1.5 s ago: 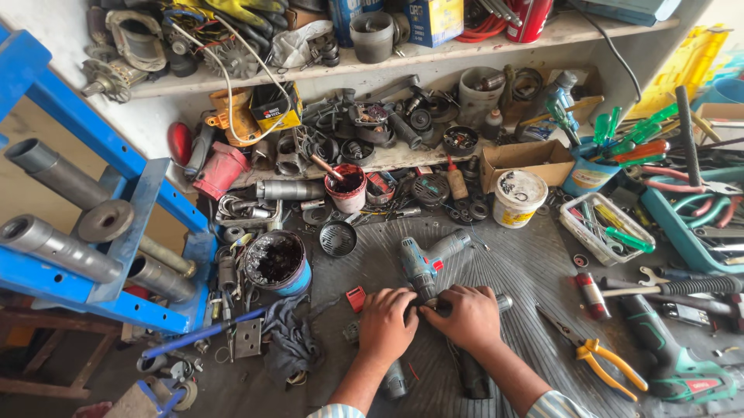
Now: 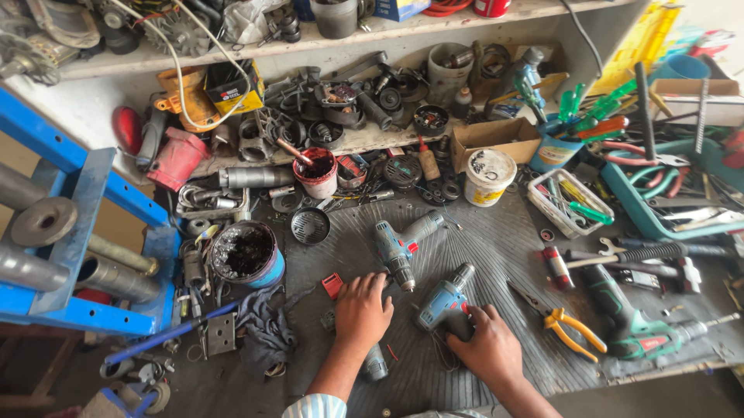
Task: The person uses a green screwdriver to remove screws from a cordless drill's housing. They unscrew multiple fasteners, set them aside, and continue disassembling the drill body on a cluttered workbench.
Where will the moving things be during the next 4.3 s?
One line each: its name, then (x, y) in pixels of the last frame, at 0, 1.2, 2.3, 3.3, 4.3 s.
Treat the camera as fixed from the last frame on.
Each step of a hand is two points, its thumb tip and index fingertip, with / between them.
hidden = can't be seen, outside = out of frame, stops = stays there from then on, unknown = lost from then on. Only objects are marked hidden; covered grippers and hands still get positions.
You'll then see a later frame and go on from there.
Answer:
worn blue-grey cordless drill with bit: (370, 354) (345, 305) (362, 314) (427, 329) (434, 337)
blue cordless drill with loose wires: (448, 302) (465, 296) (449, 300) (468, 288) (468, 288)
left hand: (387, 294)/(381, 270) (368, 305)/(380, 283) (353, 350)/(353, 320) (409, 363)/(402, 340) (417, 363)/(408, 340)
right hand: (446, 335)/(469, 307) (442, 337)/(464, 312) (456, 323)/(468, 296) (416, 351)/(429, 307) (428, 351)/(432, 314)

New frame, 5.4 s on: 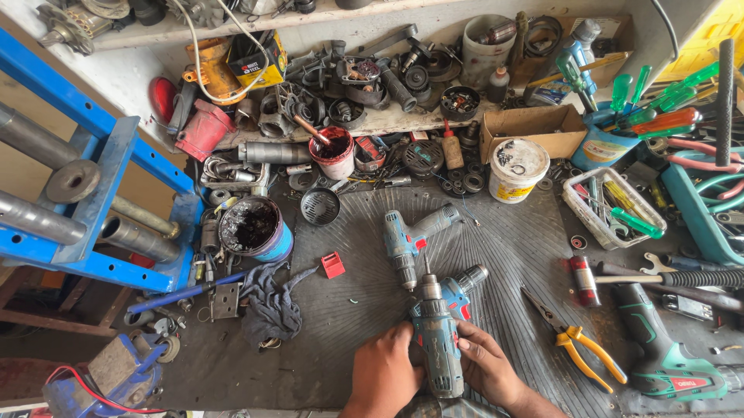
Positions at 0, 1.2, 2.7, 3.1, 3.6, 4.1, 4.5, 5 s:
worn blue-grey cordless drill with bit: (438, 343) (454, 370) (455, 377) stops
left hand: (418, 365)/(409, 336) (417, 376)/(422, 348) (416, 380)/(422, 356) (414, 378)/(422, 354) (414, 378)/(421, 357) (425, 398)/(425, 349) (425, 404)/(426, 362) (418, 394)/(418, 359)
right hand: (463, 339)/(439, 323) (442, 318)/(440, 329) (442, 321)/(453, 336) (443, 324)/(451, 336) (442, 324)/(450, 337) (441, 326)/(442, 338) (437, 342)/(416, 324) (440, 337)/(419, 324)

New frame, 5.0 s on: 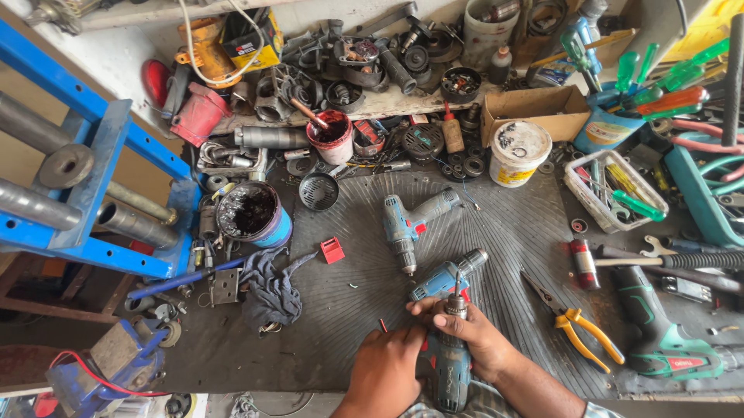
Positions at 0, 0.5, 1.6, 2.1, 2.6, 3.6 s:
worn blue-grey cordless drill with bit: (451, 362) (451, 364) (413, 353) (363, 344) (272, 316) (272, 292)
left hand: (418, 376)/(417, 342) (420, 382)/(420, 347) (397, 372)/(387, 339) (349, 365)/(338, 343) (250, 338)/(254, 294) (423, 343)/(420, 317)
right hand: (439, 319)/(419, 308) (440, 321)/(421, 311) (436, 311)/(404, 305) (416, 319)/(411, 289) (469, 341)/(485, 311) (444, 308)/(478, 290)

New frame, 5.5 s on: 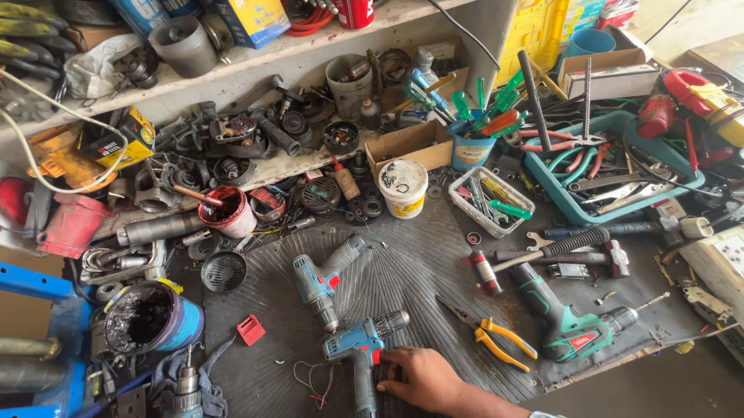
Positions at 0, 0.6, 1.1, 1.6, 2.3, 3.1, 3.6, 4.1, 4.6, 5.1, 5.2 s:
blue cordless drill with loose wires: (360, 344) (360, 344) (359, 338) (359, 336) (356, 337) (322, 374) stops
white plastic basket of small tools: (491, 202) (491, 202) (491, 202) (482, 196) (490, 209) (425, 351) (420, 350) (425, 354) (425, 355) (421, 348) (417, 345)
right hand: (380, 391)/(380, 359) (379, 390)/(381, 357) (398, 351)/(393, 330) (468, 224)/(504, 168) (477, 237)/(501, 208) (424, 395)/(441, 347) (419, 369)/(429, 303) (439, 358)/(440, 333) (435, 363)/(440, 330) (415, 395)/(431, 309) (418, 392)/(422, 305)

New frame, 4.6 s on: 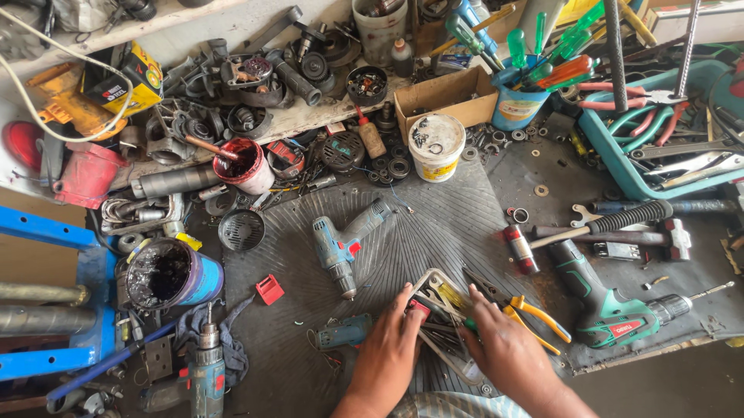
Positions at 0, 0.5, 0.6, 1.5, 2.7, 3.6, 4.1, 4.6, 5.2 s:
white plastic basket of small tools: (449, 324) (446, 318) (442, 314) (530, 171) stops
green-handled screwdriver: (581, 26) (581, 26) (581, 26) (581, 26) (558, 39) (572, 33) outside (558, 171) (439, 302)
left hand: (411, 335)/(419, 311) (419, 341)/(411, 298) (414, 339)/(409, 301) (418, 301)/(418, 289) (414, 297)/(410, 294) (414, 296)/(411, 297) (415, 307)/(412, 305) (349, 328)/(335, 306) (386, 350)/(352, 313)
right hand: (460, 334)/(468, 301) (438, 367)/(460, 280) (441, 362)/(451, 275) (533, 81)/(548, 79) (543, 51)/(533, 27) (551, 64)/(550, 27) outside (589, 153)/(557, 189) (451, 296)/(439, 314)

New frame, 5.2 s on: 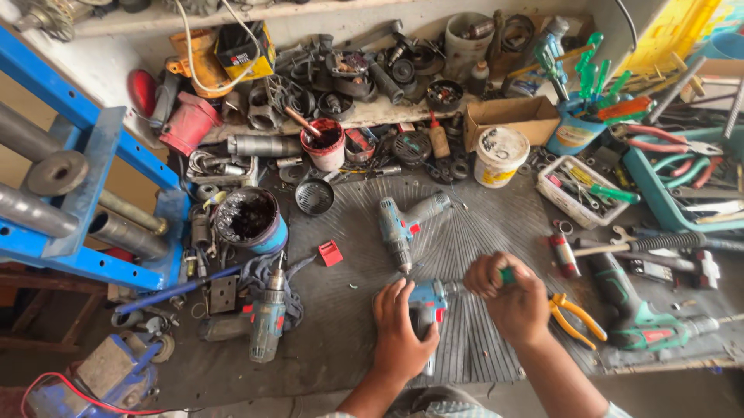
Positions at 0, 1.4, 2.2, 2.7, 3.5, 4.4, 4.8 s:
blue cordless drill with loose wires: (425, 302) (435, 304) (449, 317) stops
green-handled screwdriver: (502, 278) (446, 267) (443, 269) (440, 282) (447, 288) (441, 290) (435, 287)
left hand: (432, 326)/(411, 285) (437, 302)/(439, 297) (416, 269)/(411, 246) (442, 288)/(473, 273) (471, 297)/(484, 254) (459, 297)/(472, 259) (454, 300)/(453, 277)
right hand: (520, 269)/(503, 287) (461, 266)/(453, 279) (440, 283)/(446, 280) (436, 299)/(430, 282) (445, 299)/(442, 284) (438, 302)/(429, 296) (436, 301)/(430, 296)

